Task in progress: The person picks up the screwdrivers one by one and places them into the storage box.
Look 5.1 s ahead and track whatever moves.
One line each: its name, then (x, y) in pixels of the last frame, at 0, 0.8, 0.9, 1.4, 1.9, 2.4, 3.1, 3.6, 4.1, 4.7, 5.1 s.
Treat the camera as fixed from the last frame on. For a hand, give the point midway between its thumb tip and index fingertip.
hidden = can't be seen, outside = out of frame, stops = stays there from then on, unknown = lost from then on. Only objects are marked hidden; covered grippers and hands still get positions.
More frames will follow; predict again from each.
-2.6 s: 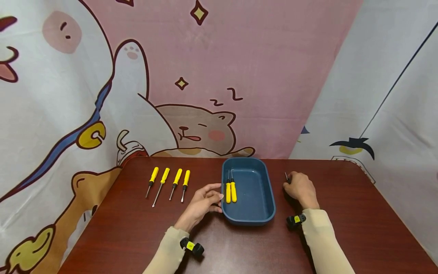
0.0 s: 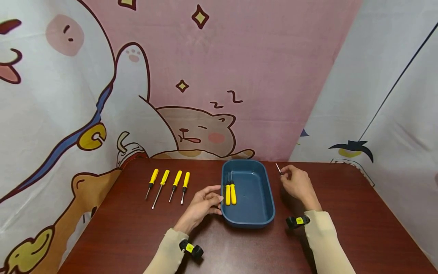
black-handled screwdriver: (281, 173) (275, 171) (272, 171) (264, 172) (260, 170) (255, 170) (246, 171) (242, 173) (240, 177) (237, 182) (236, 184)
right hand: (287, 175) (280, 172) (279, 173) (270, 173) (266, 171) (261, 172) (252, 173) (248, 177) (249, 181) (245, 182) (242, 183)

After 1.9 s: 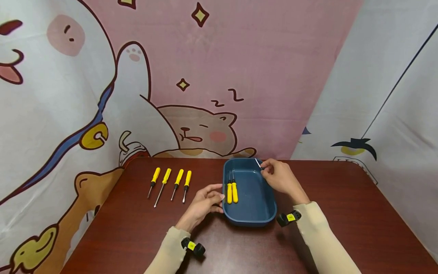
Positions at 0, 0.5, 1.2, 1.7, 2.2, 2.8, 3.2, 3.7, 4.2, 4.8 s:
black-handled screwdriver: (261, 168) (256, 169) (248, 170) (244, 171) (241, 176) (238, 180) (237, 183) (238, 186) stops
right hand: (267, 170) (262, 171) (254, 171) (250, 176) (250, 179) (247, 181) (244, 182) (242, 181) stops

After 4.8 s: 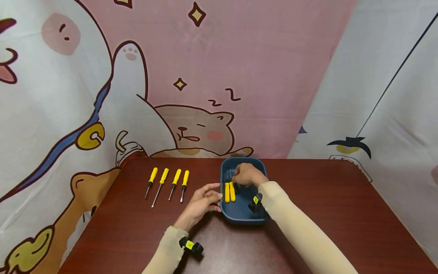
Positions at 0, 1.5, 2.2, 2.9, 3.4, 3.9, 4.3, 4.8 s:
left hand: (226, 191) (226, 191) (226, 191) (226, 191) (226, 191) (223, 187) (217, 181) (206, 173)
right hand: (238, 179) (250, 170) (268, 167) (272, 174) stops

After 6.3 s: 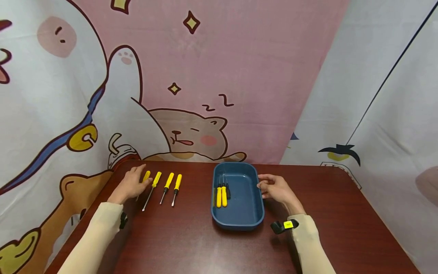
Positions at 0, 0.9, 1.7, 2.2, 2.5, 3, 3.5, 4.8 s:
yellow-handled screwdriver: (146, 179) (145, 180) (144, 179) (146, 176) (149, 175) (159, 173) (168, 171) (201, 170)
left hand: (153, 172) (150, 178) (147, 177) (151, 173) (154, 171) (165, 169) (174, 166) (208, 165)

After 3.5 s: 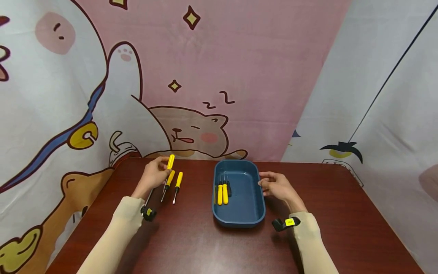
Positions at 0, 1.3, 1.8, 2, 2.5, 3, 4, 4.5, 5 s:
yellow-handled screwdriver: (168, 169) (202, 168) (216, 170) (221, 171) (232, 173) (240, 176) (248, 184) (250, 188) (251, 189)
left hand: (174, 164) (209, 163) (223, 166) (228, 167) (239, 169) (247, 173) (253, 182) (255, 184) (257, 184)

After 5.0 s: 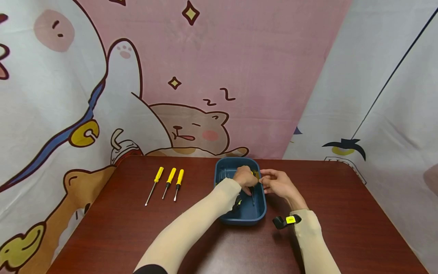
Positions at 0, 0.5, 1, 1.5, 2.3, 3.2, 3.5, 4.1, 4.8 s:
left hand: (258, 182) (258, 182) (258, 181) (259, 175) (260, 169) unknown

